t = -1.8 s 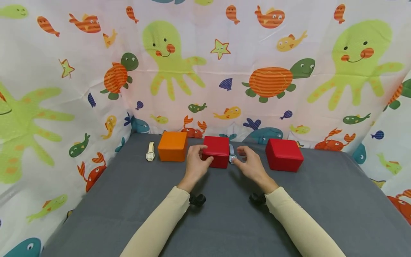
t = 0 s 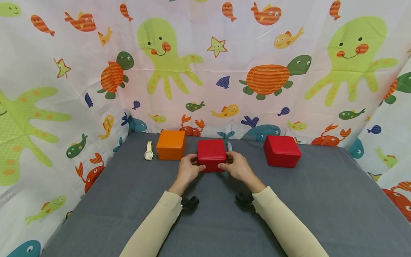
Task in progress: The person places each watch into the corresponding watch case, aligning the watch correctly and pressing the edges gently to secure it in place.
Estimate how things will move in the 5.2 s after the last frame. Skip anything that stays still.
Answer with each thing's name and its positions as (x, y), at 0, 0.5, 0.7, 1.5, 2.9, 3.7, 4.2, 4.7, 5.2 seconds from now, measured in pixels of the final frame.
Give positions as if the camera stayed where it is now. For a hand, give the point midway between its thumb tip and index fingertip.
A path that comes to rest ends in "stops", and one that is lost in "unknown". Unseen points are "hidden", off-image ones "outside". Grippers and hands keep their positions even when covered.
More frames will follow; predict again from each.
right hand: (222, 159) (223, 156) (223, 156) (219, 159) (220, 156) (219, 136) (219, 128) (218, 127) (222, 128)

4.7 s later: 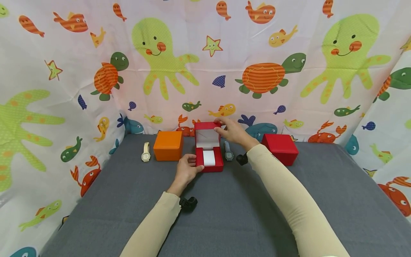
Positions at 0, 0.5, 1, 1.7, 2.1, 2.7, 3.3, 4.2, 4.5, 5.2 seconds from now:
red watch case: (209, 151) (211, 150) (215, 143) stops
white watch cushion: (209, 158) (209, 158) (209, 158) (210, 157) (210, 156) (208, 152) (212, 155) (219, 159) (216, 156) (215, 153)
left hand: (201, 160) (202, 160) (208, 155) (210, 157) (211, 156) (209, 152) (213, 154) (220, 157) (217, 154) (215, 151)
right hand: (215, 126) (219, 128) (229, 139) (229, 150) (229, 151) (229, 151) (232, 149) (229, 155) (225, 156) (225, 154)

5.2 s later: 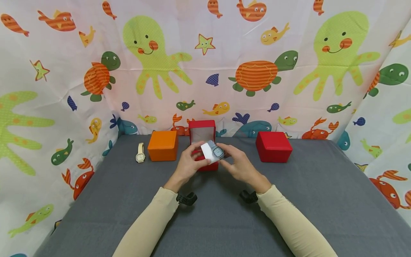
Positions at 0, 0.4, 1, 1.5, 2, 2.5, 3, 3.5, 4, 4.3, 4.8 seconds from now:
blue-gray wristwatch: (218, 151) (218, 149) (213, 152) (216, 162) (216, 163) (216, 163) (215, 164) (214, 163) (216, 160) stops
white watch cushion: (209, 153) (209, 150) (206, 150) (209, 158) (210, 159) stops
left hand: (209, 150) (208, 149) (207, 149) (209, 155) (209, 157) stops
right hand: (220, 154) (221, 151) (217, 155) (219, 159) (218, 161) (218, 161) (217, 162) (217, 164) (218, 160) stops

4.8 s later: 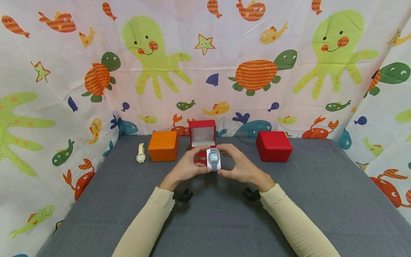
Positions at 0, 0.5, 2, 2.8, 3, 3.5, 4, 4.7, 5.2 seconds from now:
red watch case: (203, 145) (203, 145) (203, 145) (204, 147) (204, 147) (204, 150) stops
blue-gray wristwatch: (214, 158) (210, 153) (204, 153) (205, 156) (205, 156) (205, 156) (205, 156) hidden hidden
white watch cushion: (213, 160) (210, 156) (204, 156) (205, 158) (205, 158) (205, 158) (205, 158) hidden hidden
left hand: (212, 157) (208, 155) (203, 155) (198, 157) stops
right hand: (218, 160) (215, 156) (209, 155) (210, 126) (210, 125) (211, 135) (211, 152) (213, 159) (218, 153)

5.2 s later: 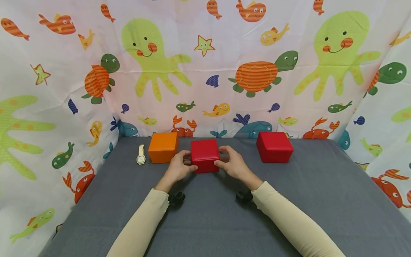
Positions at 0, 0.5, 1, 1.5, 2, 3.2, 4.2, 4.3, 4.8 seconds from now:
red watch case: (205, 155) (210, 153) (221, 145) stops
orange watch case: (163, 147) (163, 147) (163, 147) (163, 147) (163, 147) (163, 147) (164, 147) (164, 147) (175, 153)
left hand: (196, 159) (201, 155) (212, 146) (215, 145) (209, 152) (157, 150) (158, 150) (159, 151) (169, 158)
right hand: (218, 155) (222, 154) (233, 147) (235, 146) (235, 144) (185, 151) (176, 148) (177, 148) (188, 153)

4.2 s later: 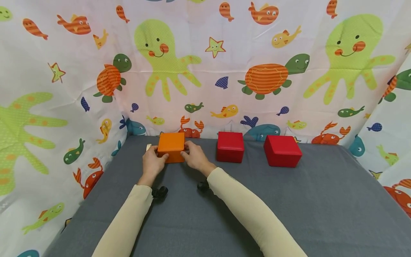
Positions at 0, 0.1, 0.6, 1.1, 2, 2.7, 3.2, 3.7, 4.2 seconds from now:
orange watch case: (171, 147) (172, 147) (183, 153) (185, 154) (186, 154) (185, 154) (185, 154) (186, 153) (186, 151)
left hand: (165, 150) (167, 151) (176, 158) (179, 161) stops
right hand: (184, 148) (185, 149) (195, 153) (197, 156) (196, 153) (193, 159) (194, 156) (191, 144) (190, 137)

